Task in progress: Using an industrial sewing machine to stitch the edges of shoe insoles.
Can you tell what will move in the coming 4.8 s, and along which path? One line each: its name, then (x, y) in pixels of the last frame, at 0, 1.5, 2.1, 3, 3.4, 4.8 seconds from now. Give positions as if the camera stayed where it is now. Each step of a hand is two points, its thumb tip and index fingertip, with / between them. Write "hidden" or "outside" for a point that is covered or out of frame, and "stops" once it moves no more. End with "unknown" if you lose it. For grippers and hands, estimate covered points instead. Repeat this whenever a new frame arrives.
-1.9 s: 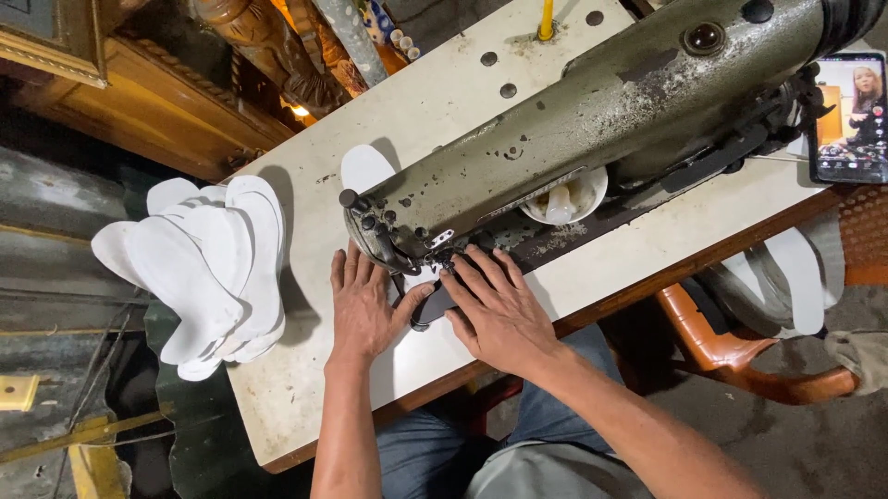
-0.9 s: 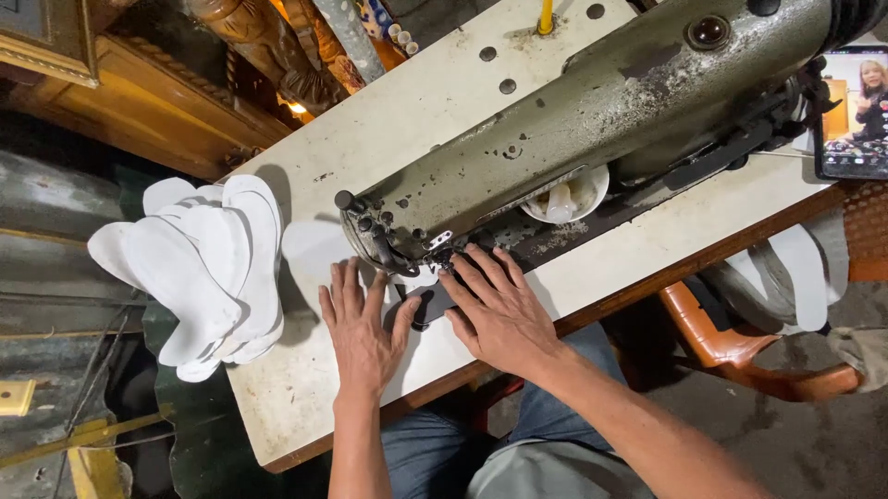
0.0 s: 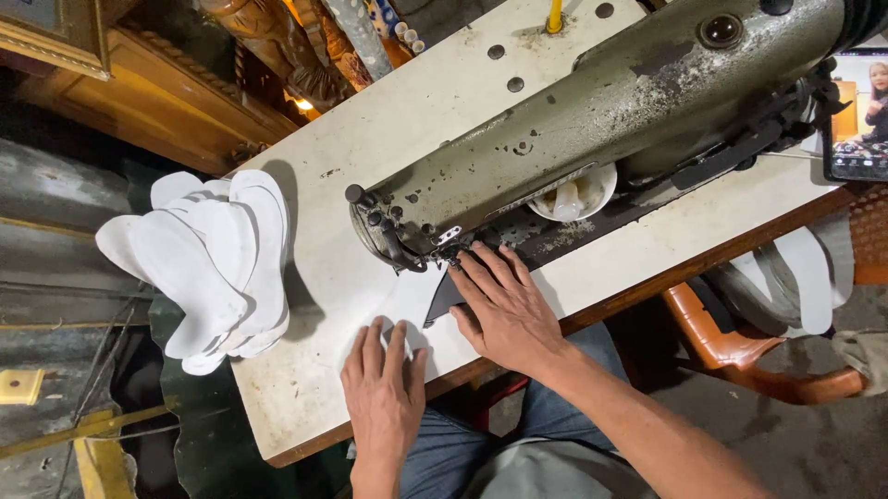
white shoe insole: (402, 313) (450, 326) (448, 316) (446, 304) (444, 300) (437, 285)
left hand: (422, 354)/(402, 325) (474, 395)/(463, 359) (478, 382)/(453, 347) (475, 371)/(443, 335) (470, 367)/(441, 333) (461, 344)/(436, 316)
right hand: (452, 312)/(450, 266) (472, 298)/(454, 271) stops

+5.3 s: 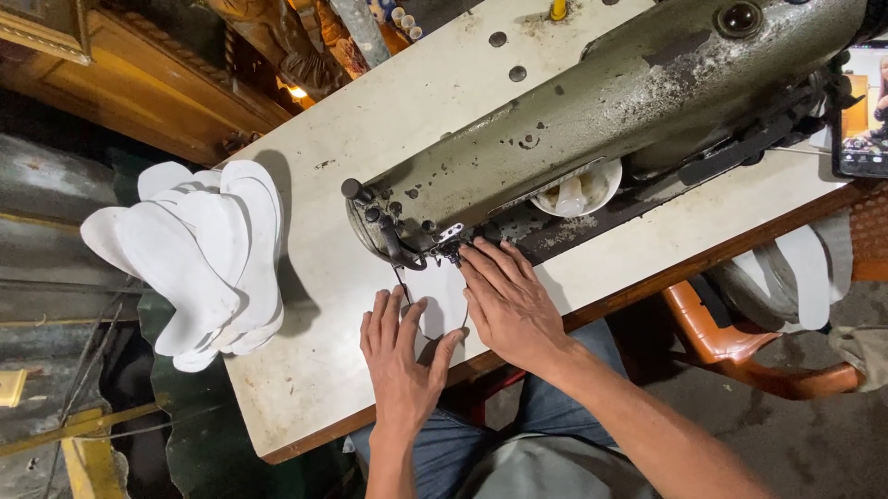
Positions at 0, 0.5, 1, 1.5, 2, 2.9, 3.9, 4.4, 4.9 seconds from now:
white shoe insole: (433, 274) (429, 268) (426, 260) (414, 242) (410, 236) (405, 228) (399, 222) (397, 218) (393, 217)
left hand: (460, 335)/(426, 303) (459, 329)/(413, 283) (451, 325)/(429, 297) (458, 321)/(413, 267) (449, 317)/(410, 258) (446, 307)/(404, 241) (439, 297)/(402, 243) (437, 291)/(402, 242) (443, 284)/(405, 233)

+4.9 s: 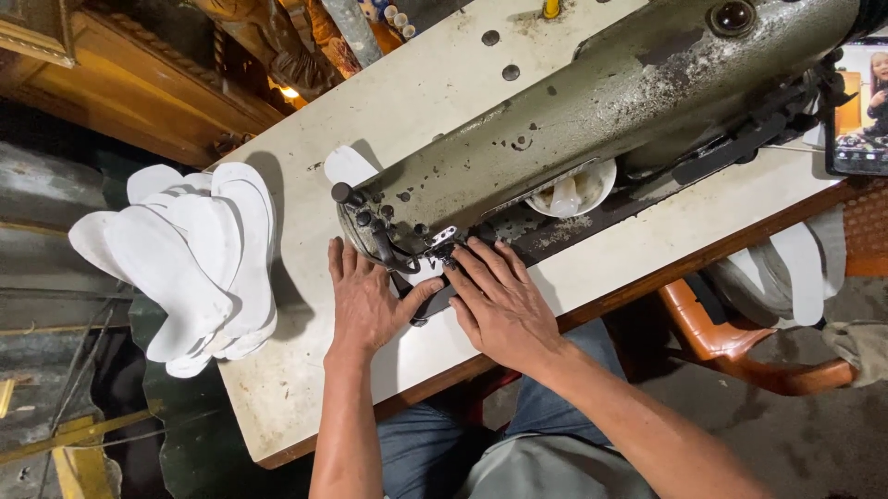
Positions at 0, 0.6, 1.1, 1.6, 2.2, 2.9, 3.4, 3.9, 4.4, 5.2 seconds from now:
white shoe insole: (387, 220) (383, 221) (375, 222) (358, 276) (394, 306) (435, 327) (440, 324) (440, 317) (440, 313) (437, 302)
left hand: (438, 287)/(400, 235) (440, 284)/(392, 226) (437, 284)/(390, 230) (424, 307)/(387, 276) (435, 346)/(403, 312) (473, 417)/(451, 386) (482, 401)/(456, 358) (484, 393)/(452, 346) (484, 386)/(447, 342) (480, 371)/(444, 336)

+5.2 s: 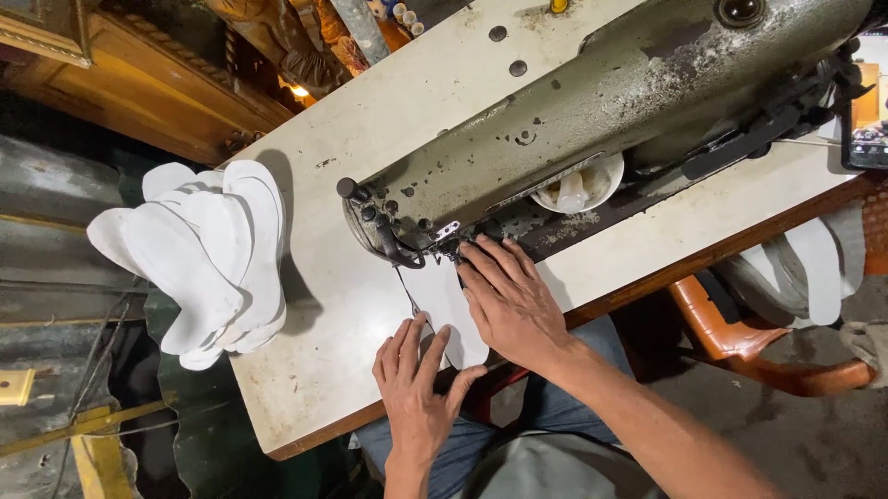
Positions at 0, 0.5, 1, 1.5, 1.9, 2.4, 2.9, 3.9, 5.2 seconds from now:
white shoe insole: (441, 297) (441, 292) (442, 287) (441, 280) (442, 275) (441, 271) (440, 265) (437, 245) (386, 212)
left hand: (484, 366)/(447, 330) (484, 357)/(445, 324) (482, 353)/(445, 317) (477, 342)/(438, 300) (472, 336)/(436, 294) (470, 330)/(434, 291) (466, 323)/(432, 287) (459, 312)/(415, 272) (436, 291)/(389, 265)
right hand: (467, 291)/(457, 264) (468, 293)/(457, 265) (469, 293)/(457, 266) (468, 292)/(457, 266) (468, 291)/(458, 266) (468, 290)/(458, 266) (469, 292)/(460, 266) (731, 311)/(740, 285) (809, 304)/(851, 296)

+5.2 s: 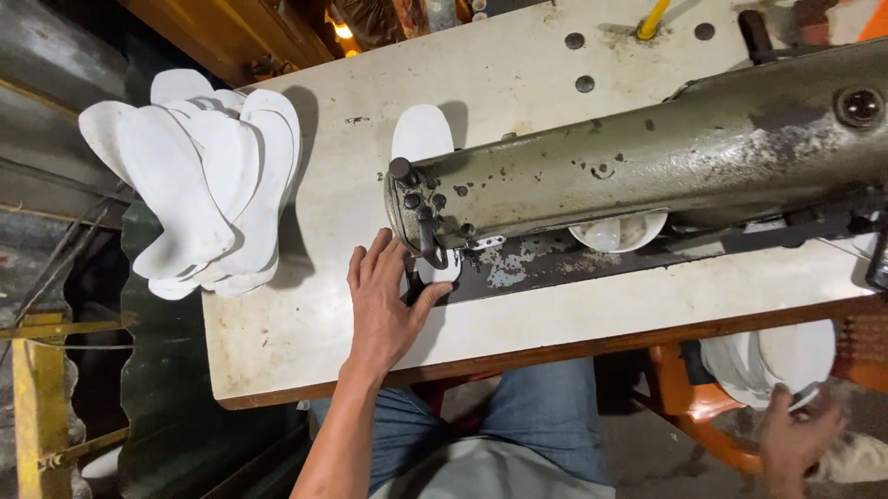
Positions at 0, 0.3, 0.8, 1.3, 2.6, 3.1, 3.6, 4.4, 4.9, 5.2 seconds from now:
white shoe insole: (429, 194) (424, 193) (405, 191) (392, 169) (392, 169) (395, 141) (311, 166) (269, 188) stops
white shoe insole: (796, 360) (693, 401) (478, 396) (457, 375) (441, 322) (438, 298) (431, 275) (431, 247) (432, 218) (431, 205)
left hand: (450, 286)/(408, 246) (448, 281)/(409, 238) (439, 273)/(408, 233) (394, 303)/(426, 280) (426, 308)/(419, 274) (399, 250)/(398, 199) (288, 233)/(281, 211) (386, 286)/(387, 258) (420, 252)/(422, 214) (415, 245)/(420, 203)
right hand: (780, 388)/(821, 392) (675, 445)/(703, 418) (494, 423)/(472, 395) (470, 398)/(450, 373) (443, 383)/(477, 341) (437, 393)/(447, 308) (435, 370)/(448, 308) (450, 326)/(450, 300) (449, 308)/(454, 285) (448, 310)/(452, 285)

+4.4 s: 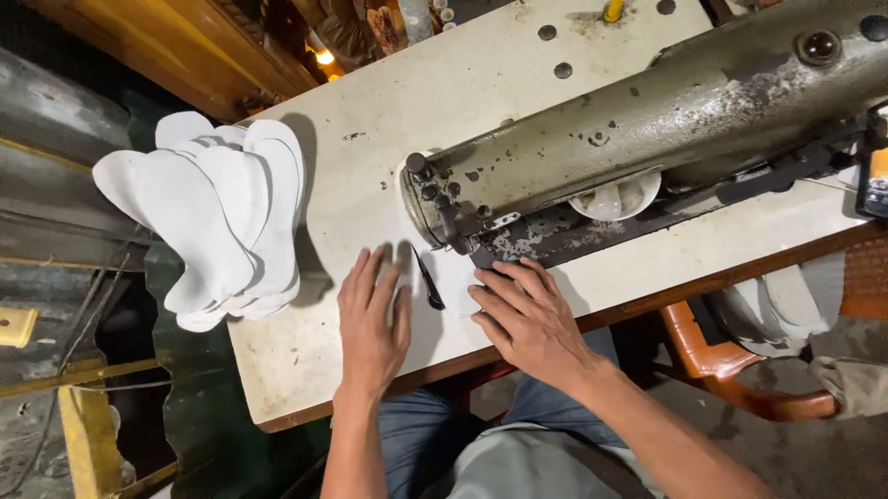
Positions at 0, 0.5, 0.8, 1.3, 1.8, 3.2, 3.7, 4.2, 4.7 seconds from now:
white shoe insole: (443, 244) (438, 218) (435, 206) (430, 192) (422, 191) (390, 268) (423, 302) (466, 320) (466, 307)
left hand: (405, 287)/(403, 260) (431, 252)/(428, 217) (425, 247)/(424, 207) (415, 243)/(421, 197) (407, 246)/(411, 200) (407, 306)/(392, 277) (435, 352)/(411, 322) (493, 394)/(482, 359) (489, 382)/(482, 347)
right hand: (472, 315)/(468, 292) (468, 299)/(470, 277) (468, 300)/(468, 276) (464, 307)/(464, 266) (464, 309)/(465, 261) (468, 311)/(469, 261) (469, 310)/(469, 261) (490, 296)/(474, 272) (493, 296)/(477, 270)

